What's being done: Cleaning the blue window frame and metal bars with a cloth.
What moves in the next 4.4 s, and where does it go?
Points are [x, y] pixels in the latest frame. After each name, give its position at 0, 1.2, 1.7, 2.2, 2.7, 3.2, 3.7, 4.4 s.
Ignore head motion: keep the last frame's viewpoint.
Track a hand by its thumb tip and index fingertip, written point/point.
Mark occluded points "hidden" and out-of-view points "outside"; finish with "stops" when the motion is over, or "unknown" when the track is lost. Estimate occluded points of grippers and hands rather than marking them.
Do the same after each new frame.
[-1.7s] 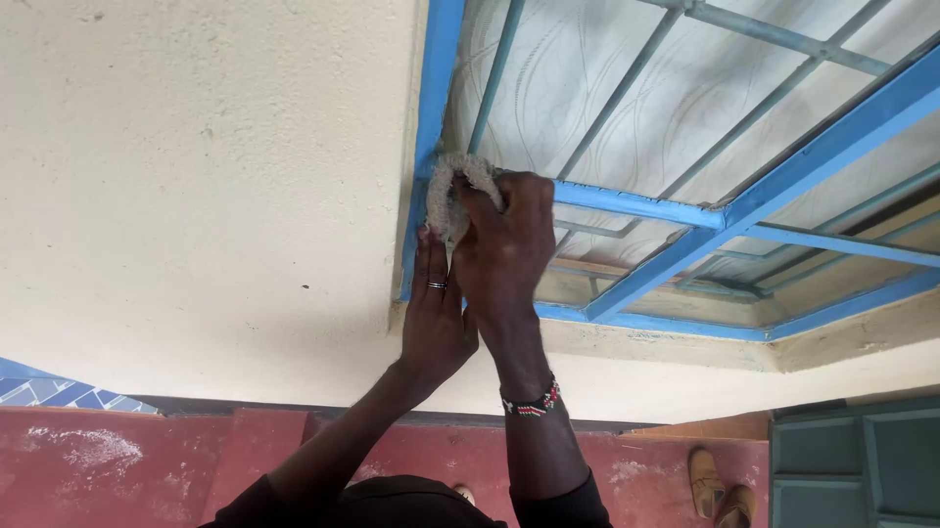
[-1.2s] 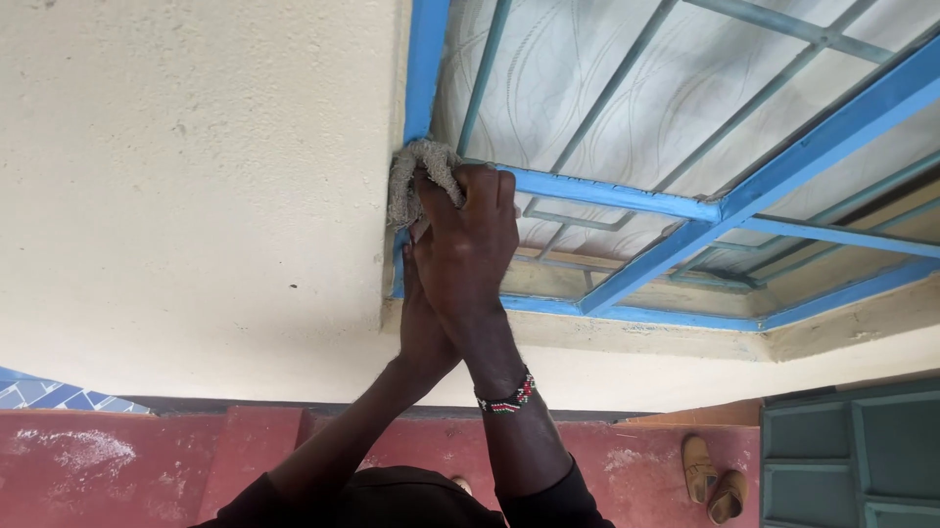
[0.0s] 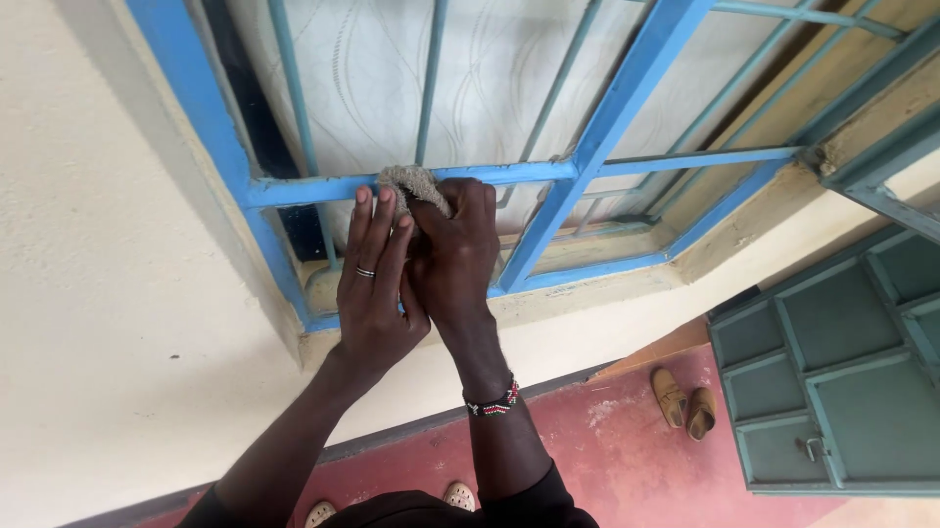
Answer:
grey-beige cleaning cloth: [414, 194] [600, 99] outside outside [569, 136] [523, 235] [545, 203] [504, 265]
left hand: [403, 258]/[405, 216] [427, 243]/[404, 188] [424, 244]/[401, 192] [428, 249]/[401, 202] [431, 246]/[405, 193] [429, 253]/[407, 195] [433, 252]/[415, 200] [435, 252]/[415, 202]
right hand: [425, 226]/[417, 201] [600, 127]/[604, 115] outside outside [561, 174]/[574, 162] [516, 245]/[533, 227] [539, 218]/[549, 216] [489, 284]/[503, 274]

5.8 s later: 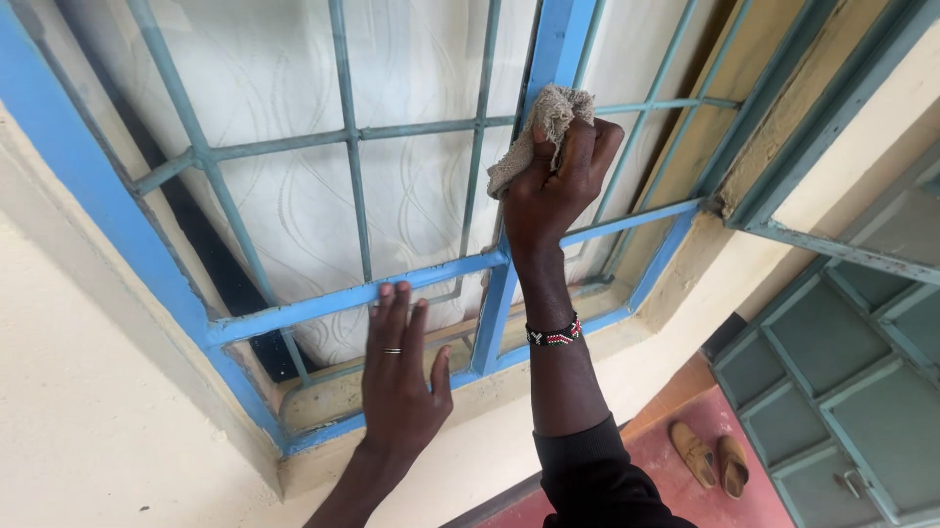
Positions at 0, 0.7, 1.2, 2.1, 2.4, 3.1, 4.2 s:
grey-beige cleaning cloth: [546, 129] [571, 7] [587, 11] [526, 229] [556, 122] [507, 264] [521, 312]
left hand: [446, 351]/[423, 301] [476, 332]/[466, 286] [485, 327]/[460, 275] [485, 321]/[471, 270] [481, 329]/[467, 280] [473, 324]/[458, 289] [474, 342]/[455, 294]
right hand: [548, 132]/[555, 125] outside outside [537, 240]/[541, 218] [553, 120]/[572, 109] [523, 275]/[517, 259] [522, 312]/[530, 303]

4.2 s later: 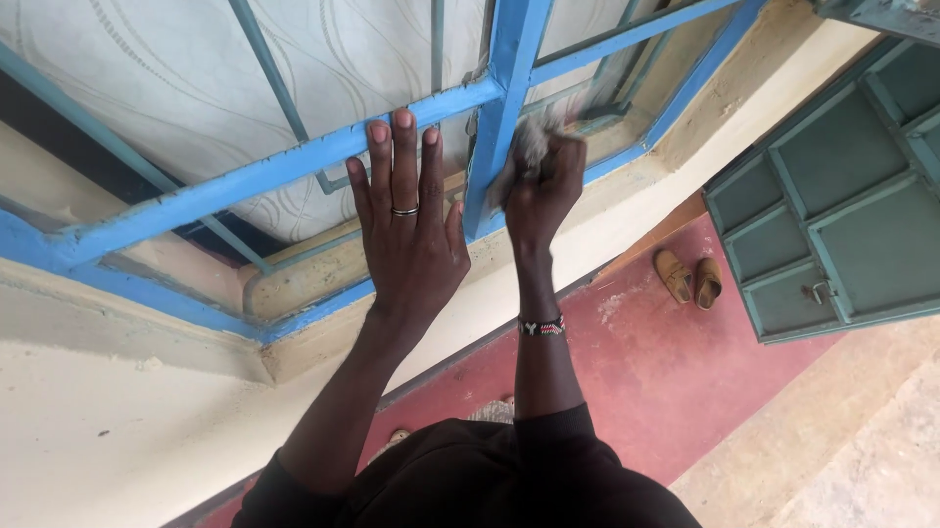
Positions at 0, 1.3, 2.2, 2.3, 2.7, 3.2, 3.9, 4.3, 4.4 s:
grey-beige cleaning cloth: [524, 155] [473, 170] [385, 285] [340, 304] [344, 306] [263, 354] [341, 308] [463, 274] [467, 276]
left hand: [462, 201]/[430, 134] [417, 225]/[379, 193] [334, 321]/[305, 291] [326, 342]/[299, 324] [318, 382]/[298, 371] [310, 390]/[281, 376] [327, 368]/[315, 361] [377, 334]/[363, 323] [383, 329]/[364, 315]
right hand: [526, 155]/[538, 142] [493, 198]/[486, 164] [377, 300]/[357, 298] [327, 325]/[314, 316] [358, 315]/[336, 316] [287, 358]/[261, 349] [373, 327]/[333, 306] [464, 264]/[459, 256] [466, 262]/[464, 257]

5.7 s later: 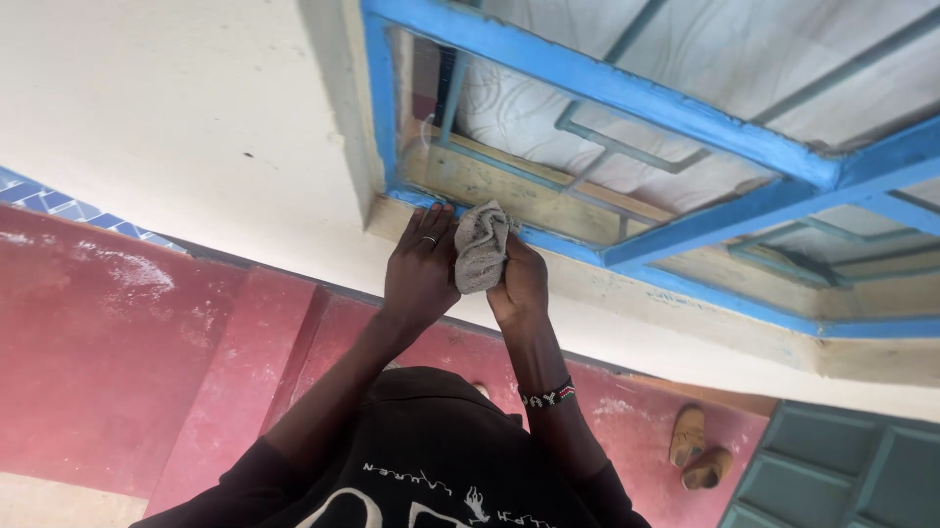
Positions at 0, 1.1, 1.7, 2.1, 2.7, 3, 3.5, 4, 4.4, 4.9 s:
grey-beige cleaning cloth: [482, 246] [561, 212] [533, 212] [526, 213] [597, 265] [624, 249] [644, 217] [634, 219] [637, 217] [559, 202]
left hand: [461, 258]/[457, 221] [449, 241]/[439, 204] [461, 245]/[443, 206] [471, 244]/[450, 205] [483, 245]/[458, 205] [496, 252]/[474, 210] [494, 258]/[482, 220] [494, 255]/[481, 222] [494, 254]/[482, 226] [491, 255]/[475, 221]
right hand: [507, 228]/[490, 218] [574, 201]/[555, 190] [569, 201]/[545, 187] [550, 200]/[533, 189] [637, 252]/[617, 227] [626, 248]/[648, 217] [622, 228]/[686, 202] [604, 231]/[677, 207] [608, 233]/[685, 204] [539, 248]/[568, 179]

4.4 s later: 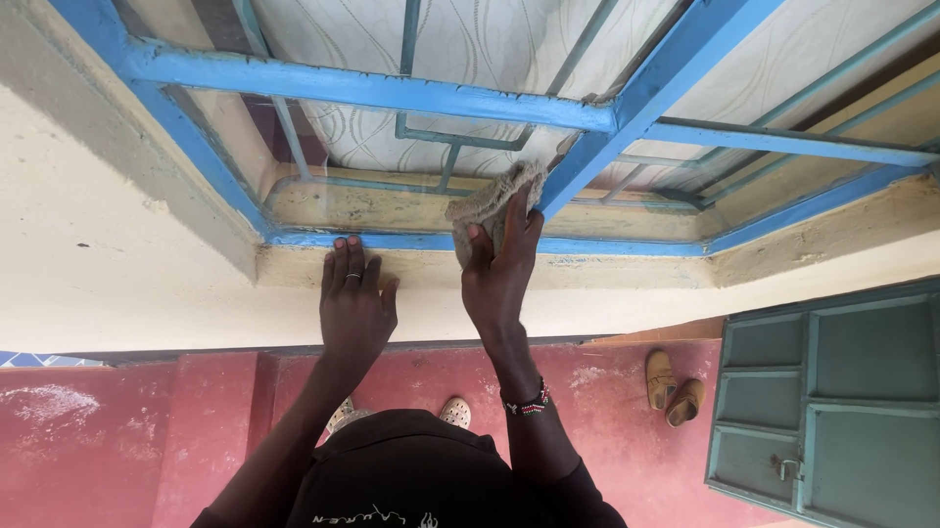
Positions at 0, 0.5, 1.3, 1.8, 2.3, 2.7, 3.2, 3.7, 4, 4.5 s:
grey-beige cleaning cloth: [493, 207] [424, 214] [410, 168] [285, 185] [289, 206] [283, 203] [340, 198] [384, 199] [492, 166] [494, 192]
left hand: [393, 281]/[372, 258] [389, 283]/[363, 255] [394, 274]/[354, 243] [395, 273]/[349, 237] [390, 272]/[356, 240] [389, 270]/[349, 238] [401, 270]/[361, 234] [402, 275]/[378, 246] [419, 235]/[419, 209] [397, 132]/[340, 51]
right hand: [476, 229]/[526, 182] [425, 262]/[421, 192] [404, 205]/[370, 175] [302, 226]/[275, 201] [316, 241]/[290, 229] [309, 239]/[282, 228] [366, 237]/[336, 224] [399, 240]/[373, 225] [499, 208]/[479, 163] [477, 232]/[482, 173]

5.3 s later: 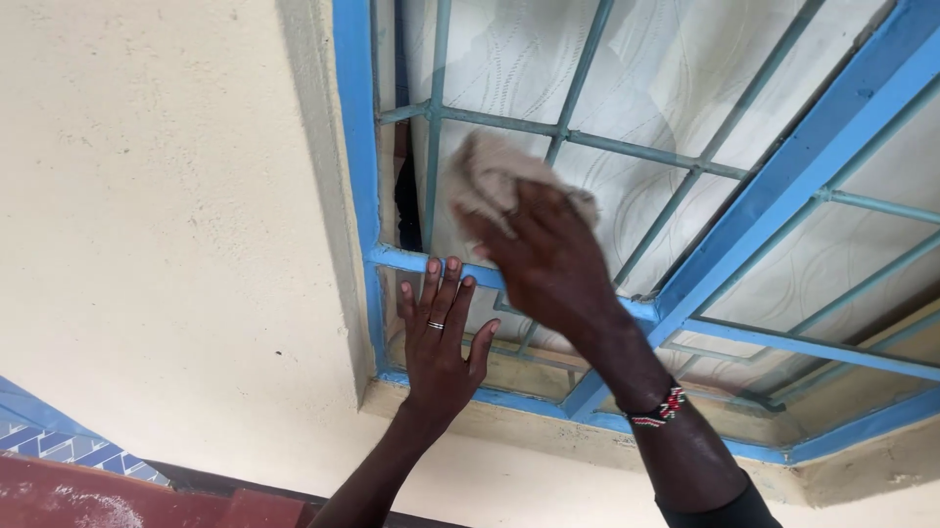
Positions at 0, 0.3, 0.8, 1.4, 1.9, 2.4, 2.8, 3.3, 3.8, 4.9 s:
grey-beige cleaning cloth: [514, 188] [563, 160] [545, 153] [462, 106] [585, 76] outside [417, 171] [424, 158] [441, 149] [513, 178]
left hand: [494, 319]/[470, 278] [486, 315]/[464, 272] [489, 312]/[460, 268] [482, 316]/[456, 272] [490, 316]/[457, 270] [489, 316]/[448, 270] [490, 318]/[458, 273] [495, 322]/[458, 273] [496, 323]/[460, 275] [498, 329]/[465, 282]
right hand: [486, 251]/[473, 204] [498, 205]/[513, 147] [476, 202]/[475, 145] [438, 157]/[403, 122] [514, 101]/[522, 39] [381, 58]/outside [388, 214]/[366, 194] [407, 204]/[360, 164] [407, 202]/[383, 169] [472, 206]/[447, 187]

